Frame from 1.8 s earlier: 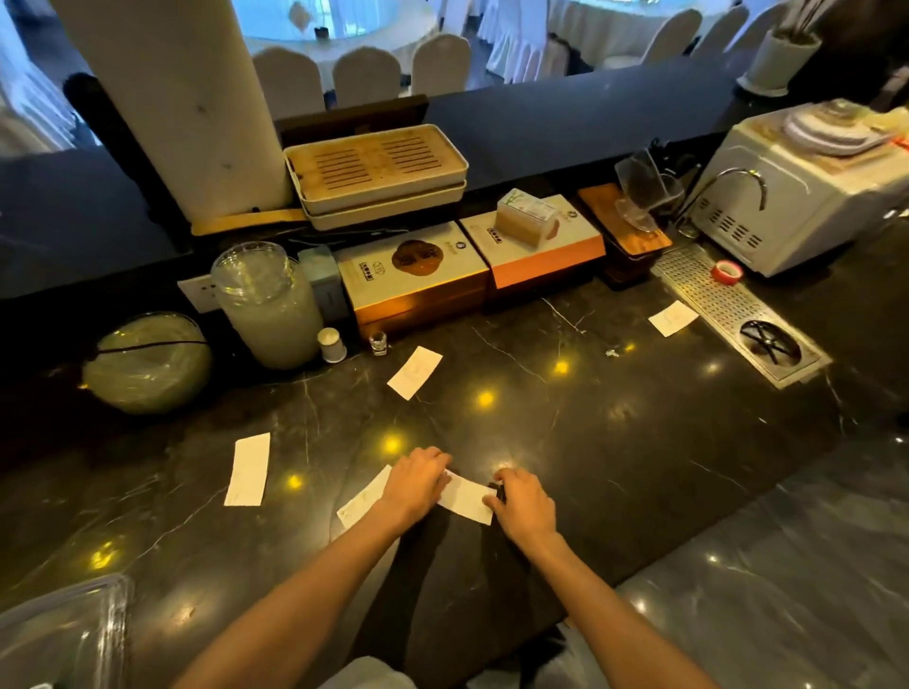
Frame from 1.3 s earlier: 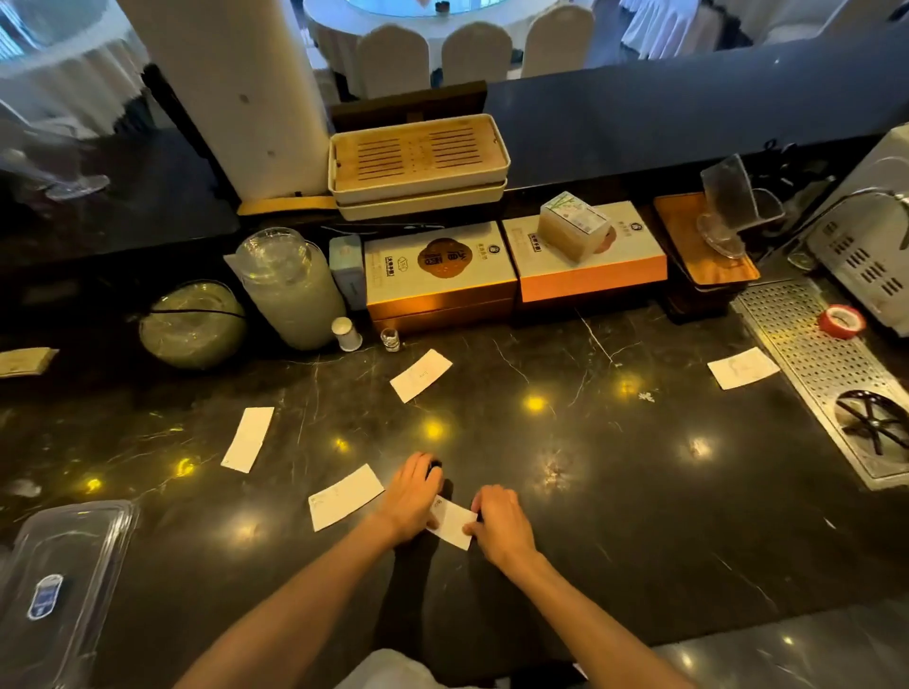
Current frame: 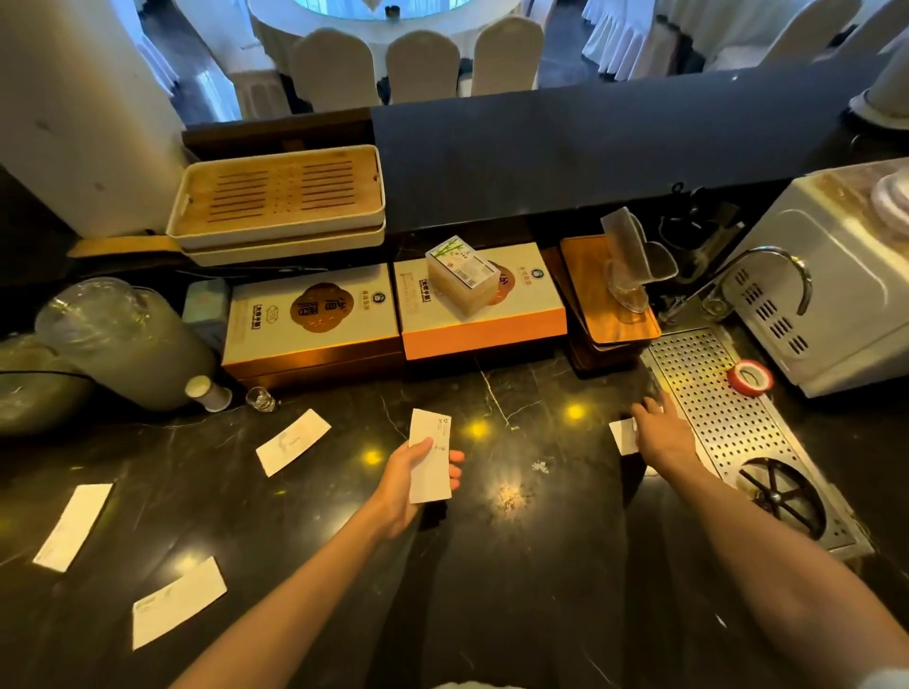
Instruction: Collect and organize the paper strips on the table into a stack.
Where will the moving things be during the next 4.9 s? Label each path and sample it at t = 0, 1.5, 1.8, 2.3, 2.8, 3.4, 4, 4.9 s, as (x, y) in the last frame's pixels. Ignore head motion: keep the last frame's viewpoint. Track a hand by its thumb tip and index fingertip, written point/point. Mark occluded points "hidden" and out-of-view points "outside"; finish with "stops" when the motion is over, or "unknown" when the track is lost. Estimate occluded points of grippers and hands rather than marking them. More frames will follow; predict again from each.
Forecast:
bunch of white paper strips: (430, 456) outside outside outside outside (131, 515) (91, 546) outside
left hand: (434, 441)/(441, 434) outside outside outside outside (111, 501)/(132, 482) (73, 533)/(83, 512) outside
right hand: (641, 435)/(634, 411) (140, 619)/(146, 598) (119, 617)/(131, 596) outside (71, 520)/(67, 504) (130, 505)/(153, 508) (284, 445)/(276, 424) outside

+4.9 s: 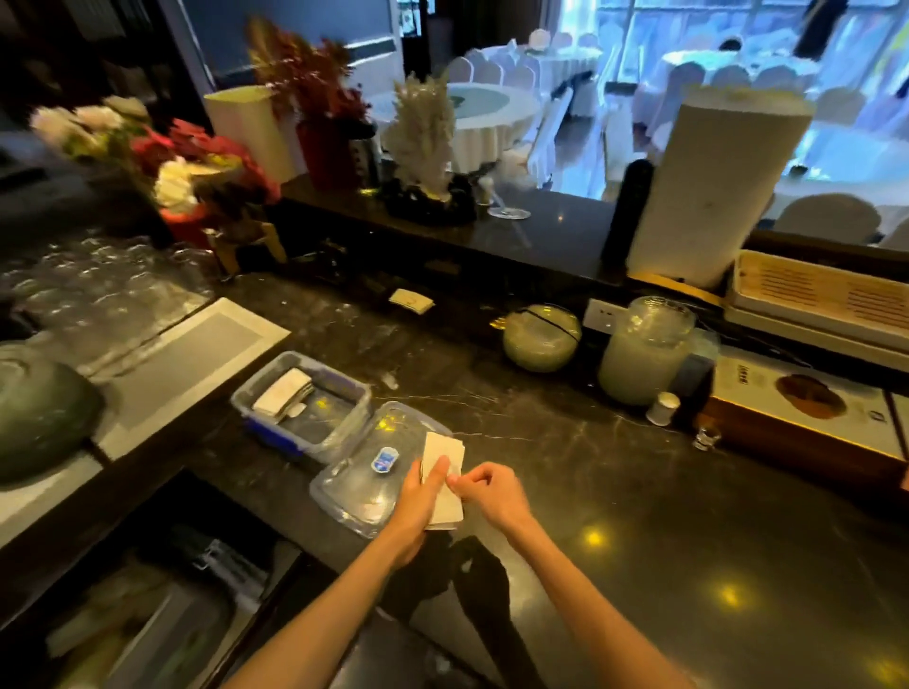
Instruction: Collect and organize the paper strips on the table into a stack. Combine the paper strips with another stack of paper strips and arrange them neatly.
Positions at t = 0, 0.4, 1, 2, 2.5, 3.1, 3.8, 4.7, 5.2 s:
bunch of white paper strips: (443, 480) (276, 465) (226, 360) (358, 300) (381, 316) (377, 313) (380, 292) (410, 303) (393, 305)
left hand: (446, 458)/(438, 453) (280, 442)/(291, 435) (225, 334)/(245, 334) (348, 297)/(361, 285) (362, 317)/(377, 306) (365, 313)/(377, 302) (381, 294)/(385, 296) (404, 302)/(403, 293) (382, 311)/(394, 291)
right hand: (449, 478)/(456, 489) (277, 427)/(286, 418) (242, 334)/(251, 335) (373, 306)/(375, 285) (390, 330)/(393, 310) (385, 323)/(391, 309) (383, 296)/(391, 287) (425, 305)/(431, 297) (397, 322)/(408, 295)

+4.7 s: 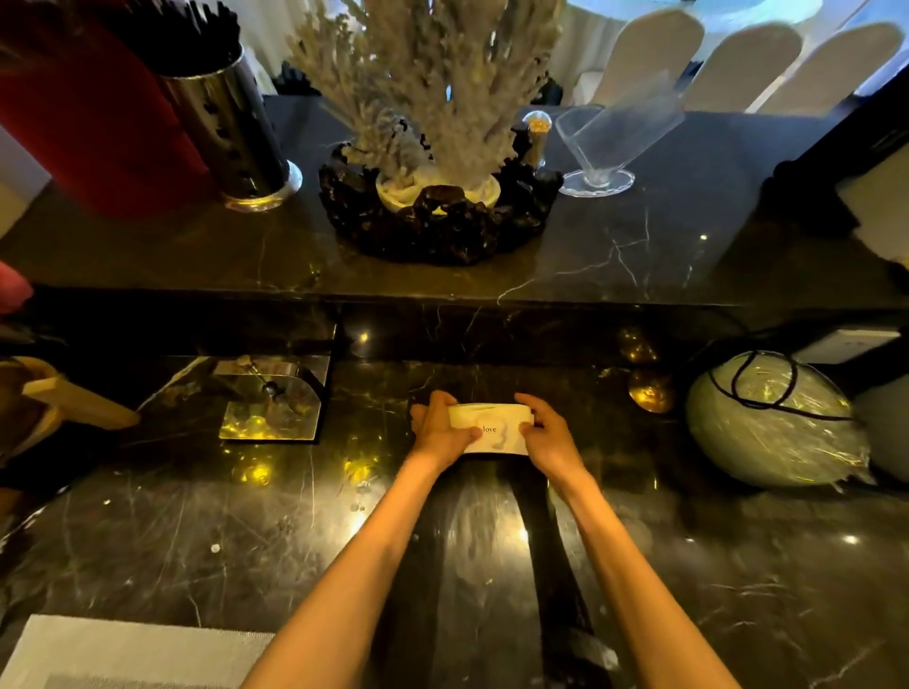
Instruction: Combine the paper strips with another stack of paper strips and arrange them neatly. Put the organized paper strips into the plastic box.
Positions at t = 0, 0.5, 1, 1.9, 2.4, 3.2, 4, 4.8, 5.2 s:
bunch of white paper strips: (489, 428) (488, 470) (489, 474) (481, 483) (480, 513) outside outside outside outside
left hand: (479, 432)/(456, 406) (469, 488)/(474, 438) (471, 489)/(475, 444) (466, 502)/(471, 452) (460, 527)/(462, 476) outside outside outside outside
right hand: (529, 427)/(519, 398) (509, 497)/(511, 438) (501, 491)/(508, 447) (498, 503)/(506, 449) (500, 532)/(503, 478) outside outside outside outside

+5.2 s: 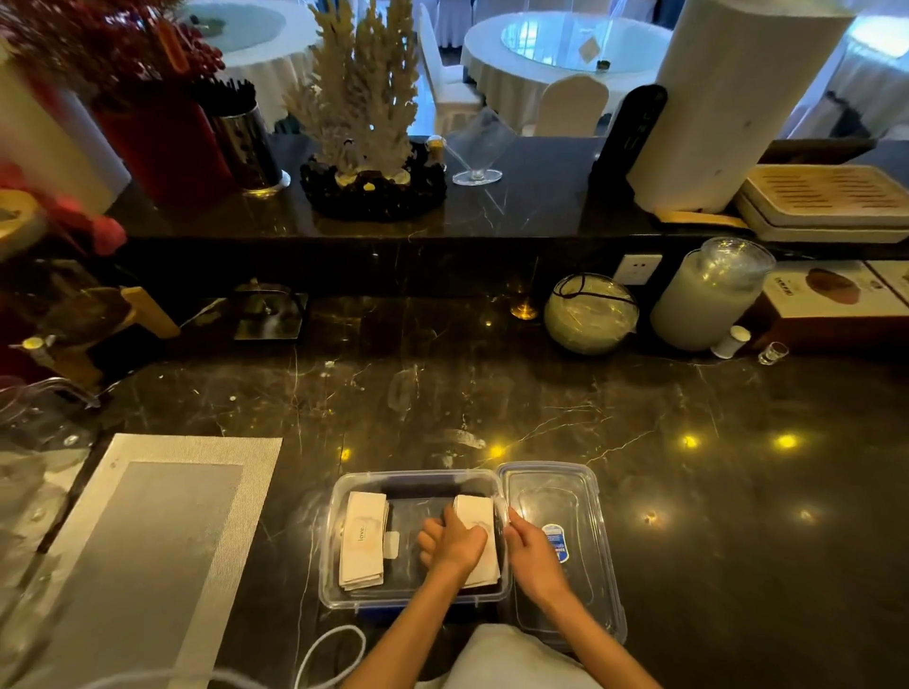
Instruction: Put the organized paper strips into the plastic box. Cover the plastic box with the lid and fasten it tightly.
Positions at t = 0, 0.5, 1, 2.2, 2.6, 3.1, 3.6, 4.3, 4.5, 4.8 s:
clear plastic lid with blue label: (558, 547) (558, 547) (558, 547) (558, 547) (558, 547) (539, 544) (574, 542) (418, 496) (412, 518) (428, 519)
left hand: (479, 528)/(455, 508) (480, 536)/(462, 517) (482, 539)/(473, 530) (483, 534)/(473, 522) (501, 477)/(476, 438) (548, 495)/(539, 464) (568, 482)/(574, 460) (326, 541)/(309, 505) (311, 579)/(291, 543) (328, 554)/(312, 521)
right hand: (508, 527)/(494, 511) (511, 527)/(501, 506) (513, 527)/(501, 505) (511, 526)/(497, 507) (584, 551)/(574, 545) (592, 663)/(580, 664) (624, 670)/(621, 650) (491, 515)/(502, 471) (477, 530)/(489, 485) (496, 538)/(508, 494)

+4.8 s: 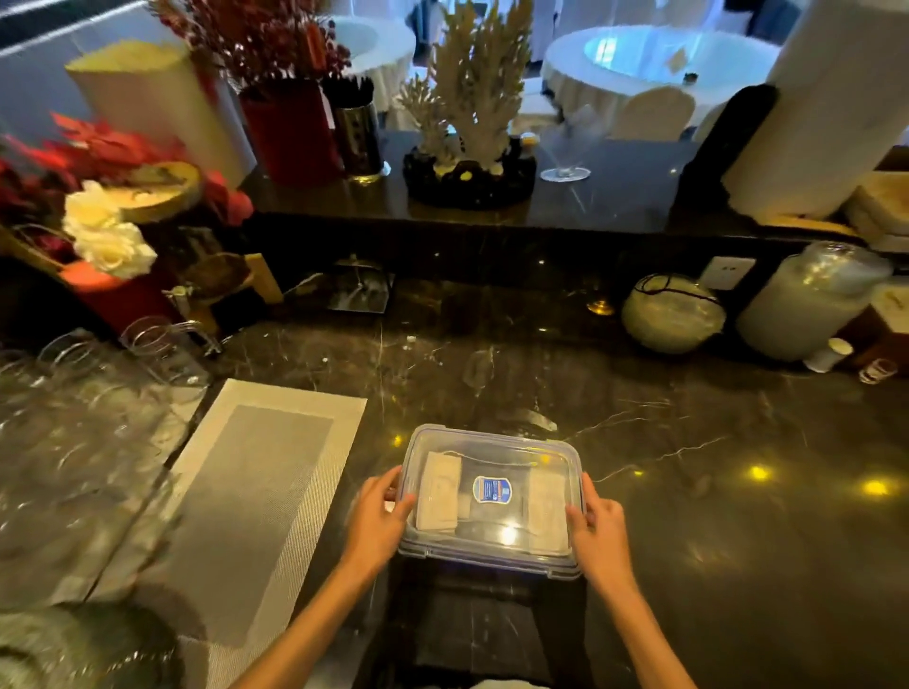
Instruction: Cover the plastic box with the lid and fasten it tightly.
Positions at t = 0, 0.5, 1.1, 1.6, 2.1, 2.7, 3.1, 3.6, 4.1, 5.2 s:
clear plastic box with blue latches: (490, 507) (490, 507) (490, 507) (490, 507) (492, 504) (493, 504) (494, 504) (494, 506) (493, 505) (492, 482)
clear plastic lid with blue label: (491, 494) (494, 487) (491, 491) (493, 491) (493, 492) (494, 493) (494, 492) (494, 493) (493, 491) (492, 470)
left hand: (415, 496)/(400, 466) (423, 493)/(411, 461) (422, 496)/(415, 463) (429, 495)/(412, 442) (466, 448)/(463, 439) (464, 447)/(469, 420) (463, 444)/(476, 430) (467, 443)/(496, 429) (468, 442)/(495, 425) (428, 466)/(417, 441)
right hand: (572, 505)/(585, 466) (570, 499)/(591, 464) (567, 496)/(581, 465) (567, 498)/(581, 477) (564, 504)/(589, 501) (524, 537)/(547, 540) (525, 537)/(554, 541) (528, 534)/(518, 571) (535, 531)/(494, 578) (554, 472)/(575, 448)

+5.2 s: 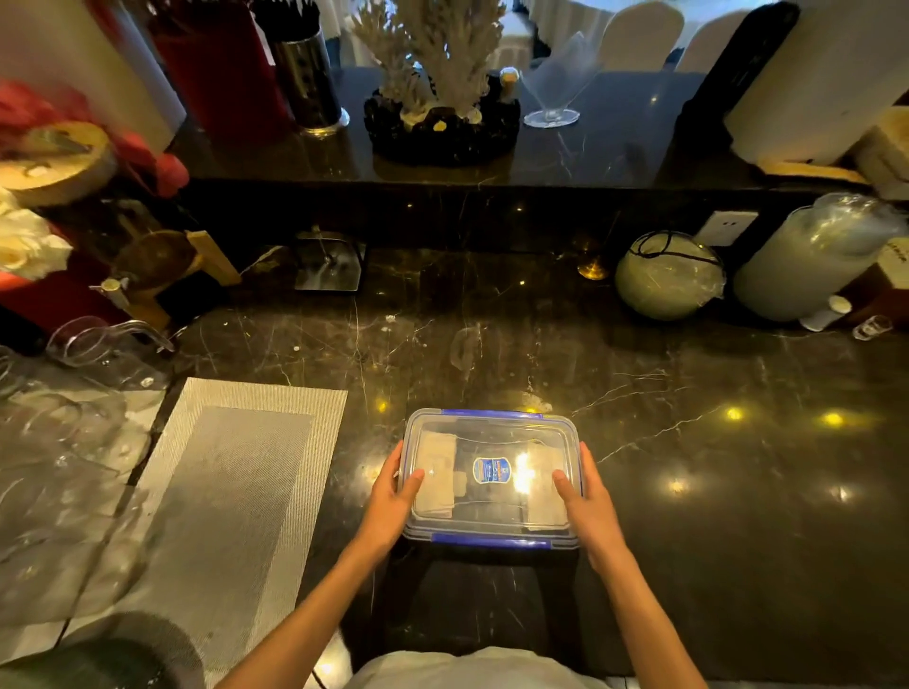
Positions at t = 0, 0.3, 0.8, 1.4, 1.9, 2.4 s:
clear plastic box with blue latches: (491, 482) (492, 479) (493, 420) (503, 298) (504, 272) (504, 270)
clear plastic lid with blue label: (491, 472) (492, 470) (493, 409) (503, 289) (505, 262) (505, 261)
left hand: (421, 471)/(407, 442) (430, 487)/(429, 456) (474, 471)/(470, 422) (487, 330)/(486, 295) (491, 302)/(487, 265) (491, 301)/(487, 264)
right hand: (556, 469)/(577, 439) (549, 511)/(563, 466) (517, 470)/(534, 426) (520, 333)/(537, 299) (520, 303)/(537, 268) (520, 303)/(539, 264)

